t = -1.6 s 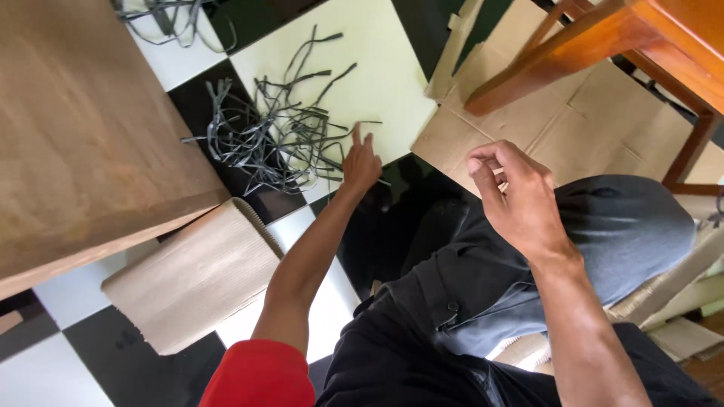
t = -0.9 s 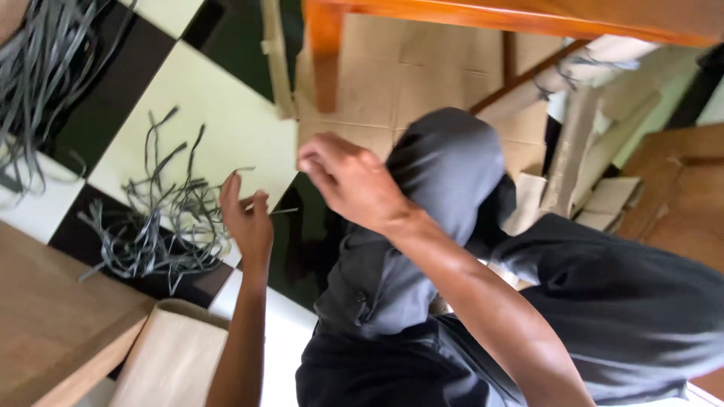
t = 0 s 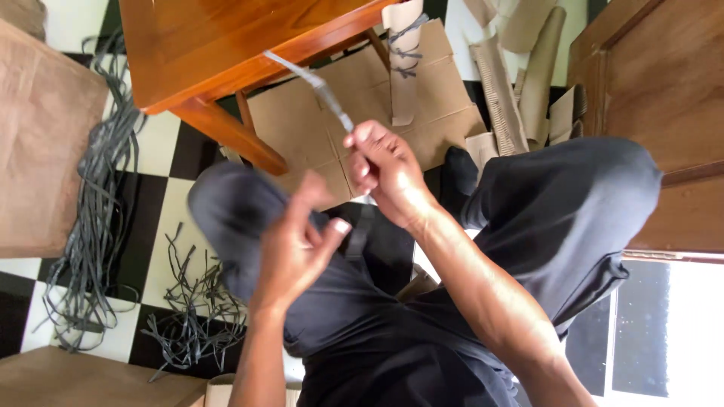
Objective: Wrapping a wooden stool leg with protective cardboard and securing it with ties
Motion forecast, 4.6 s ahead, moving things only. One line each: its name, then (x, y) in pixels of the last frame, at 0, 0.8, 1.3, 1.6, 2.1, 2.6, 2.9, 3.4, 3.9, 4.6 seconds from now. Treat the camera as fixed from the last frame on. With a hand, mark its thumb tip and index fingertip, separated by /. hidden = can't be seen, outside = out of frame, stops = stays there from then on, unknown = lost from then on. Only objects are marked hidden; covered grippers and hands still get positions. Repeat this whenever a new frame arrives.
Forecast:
dark grey plastic tie strip: (338, 112) (430, 79) (396, 76) (401, 74) (384, 82) (380, 89) stops
left hand: (337, 221)/(318, 181) (346, 113)/(353, 115) (363, 96)/(359, 102) (365, 83)/(364, 89) (365, 100)/(368, 100) (366, 115)/(369, 113) (374, 115)/(378, 113) (372, 103)/(374, 103) (373, 112)/(377, 105) (377, 102)/(379, 111)
right hand: (363, 129)/(349, 138) (429, 87)/(426, 89) (402, 82)/(393, 80) (407, 74)/(400, 74) (402, 104)/(392, 89) (387, 102)/(383, 96) (382, 101)/(382, 98) (381, 105)/(376, 100) (383, 101)/(379, 101) (382, 98)/(380, 96)

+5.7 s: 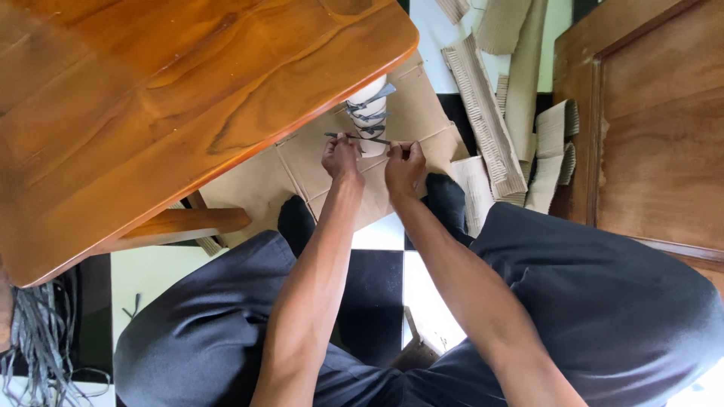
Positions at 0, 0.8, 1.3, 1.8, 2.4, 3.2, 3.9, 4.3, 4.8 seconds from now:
left hand: (340, 132)/(346, 135) (338, 131)/(346, 132) (359, 135)/(355, 131) (348, 138)/(348, 140) (363, 149)/(365, 144) (367, 140)/(365, 139) (371, 146)/(365, 142) stops
right hand: (397, 140)/(398, 147) (384, 139)/(379, 145) (381, 138)/(376, 143) (382, 140)/(376, 144) (381, 140)/(375, 145) (369, 153)/(362, 158) (376, 151)/(373, 146) (374, 143)/(378, 145) (369, 142)/(367, 141)

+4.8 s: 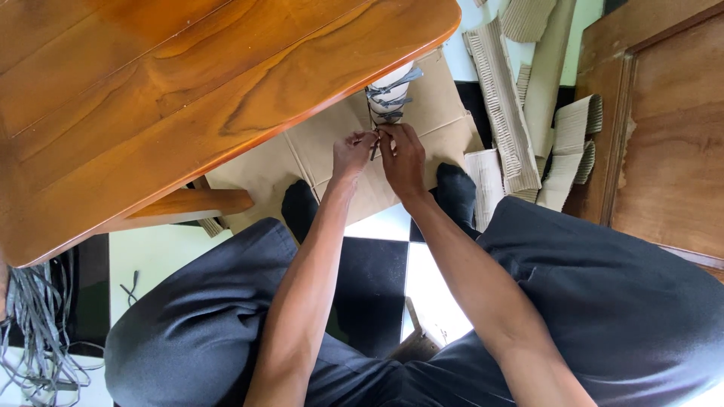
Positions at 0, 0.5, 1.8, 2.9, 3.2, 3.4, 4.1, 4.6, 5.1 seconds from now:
left hand: (376, 135)/(375, 134) (373, 134)/(371, 137) (363, 125)/(363, 124) (374, 130)/(371, 128) (375, 132)/(376, 134) (377, 131)/(379, 134) (375, 132)/(376, 134) (376, 133)/(377, 134) (373, 130)/(371, 129)
right hand: (382, 132)/(379, 131) (381, 138)/(377, 130) (392, 134)/(384, 135) (376, 140)/(372, 144) (376, 143)/(370, 144) (380, 140)/(373, 144) (382, 137)/(379, 139) stops

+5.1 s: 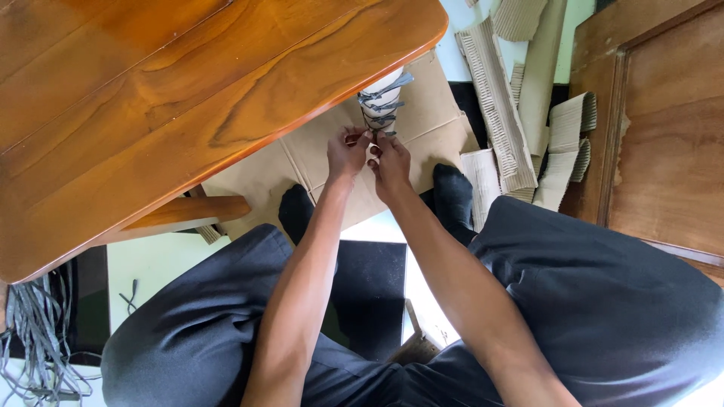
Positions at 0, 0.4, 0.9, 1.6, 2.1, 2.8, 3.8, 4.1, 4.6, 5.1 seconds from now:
dark grey plastic tie strip: (376, 132) (376, 132) (374, 132) (375, 134) (376, 135) (377, 130) (383, 149) stops
dark grey plastic tie strip: hidden hidden hidden hidden hidden hidden (189, 349) (189, 349) (192, 353) outside
left hand: (368, 134)/(366, 133) (372, 137)/(372, 133) (363, 130)/(361, 129) (364, 129)/(360, 128) (377, 130)/(377, 136) (374, 134)/(372, 139) (248, 371)/(234, 365) (244, 337)/(232, 334) (220, 349)/(203, 347) outside
right hand: (381, 132)/(375, 138) (379, 132)/(373, 139) (389, 134)/(381, 140) (385, 142)/(377, 148) (384, 142)/(376, 151) (375, 147)/(374, 159) outside (187, 390)/(182, 400) (203, 370)/(197, 377) outside

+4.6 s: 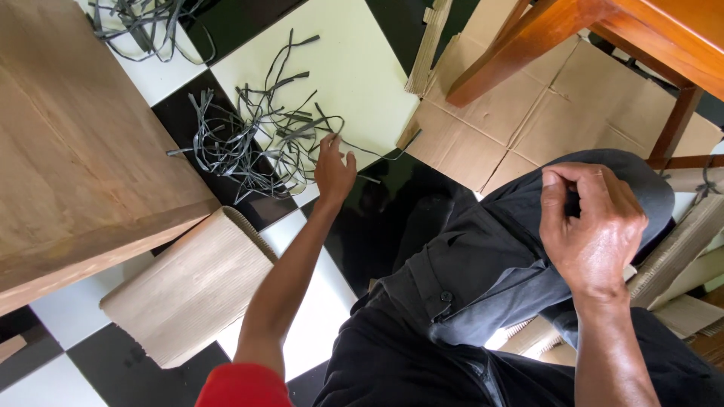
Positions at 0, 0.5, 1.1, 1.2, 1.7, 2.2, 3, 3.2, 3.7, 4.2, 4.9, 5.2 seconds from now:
dark grey plastic tie strip: (336, 131) (510, 216) (654, 272) (664, 258) (576, 265) (546, 218) (597, 197) (608, 198) (598, 201) (593, 195) (601, 196) (594, 194)
left hand: (350, 154)/(340, 137) (493, 223)/(507, 222) (705, 214)/(718, 212) (715, 203)/outside (609, 217)/(619, 213) (506, 147)/(518, 148) (550, 169)/(544, 170) (564, 167)/(564, 170) (564, 168)/(562, 170) (567, 201)/(569, 201) (573, 192)/(580, 188) (566, 194)/(564, 187)
right hand: (555, 176)/(558, 174) (527, 219)/(540, 161) (635, 250)/(625, 222) (641, 248)/(623, 231) (602, 258)/(597, 257) (595, 187)/(592, 183) (622, 199)/(618, 196) (610, 208)/(610, 198) (592, 204)/(595, 200) (596, 193)/(600, 191) (601, 195)/(600, 197) (601, 198)/(604, 200)

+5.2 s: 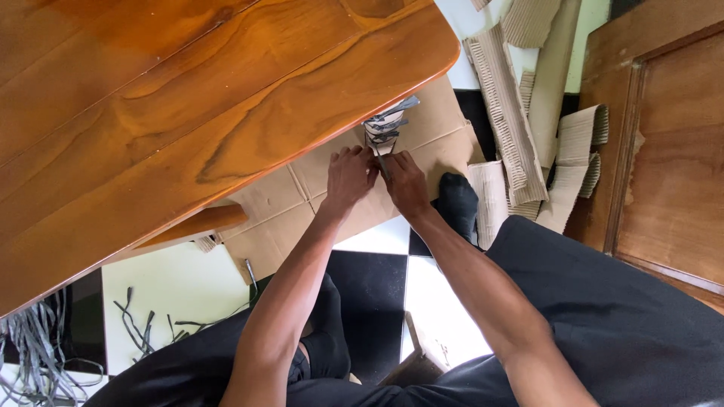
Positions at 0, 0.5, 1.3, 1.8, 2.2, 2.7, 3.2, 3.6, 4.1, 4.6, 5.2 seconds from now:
left hand: (376, 167)/(370, 163) (377, 157)/(381, 163) (354, 136)/(350, 135) (358, 132)/(355, 130) (363, 134)/(360, 131) (374, 140)/(371, 136) (376, 147)/(370, 143) (383, 152)/(381, 146) (380, 153)/(376, 151) (376, 153)/(375, 154) (375, 149)/(375, 151)
right hand: (380, 165)/(382, 166) (379, 162)/(378, 164) (395, 160)/(395, 162) (389, 152)/(391, 148) (388, 154)/(382, 158) (388, 154)/(382, 157) (381, 159)/(374, 159) (376, 164)/(372, 166) (381, 156)/(381, 155) (378, 149)/(381, 147) (373, 157)/(371, 152)

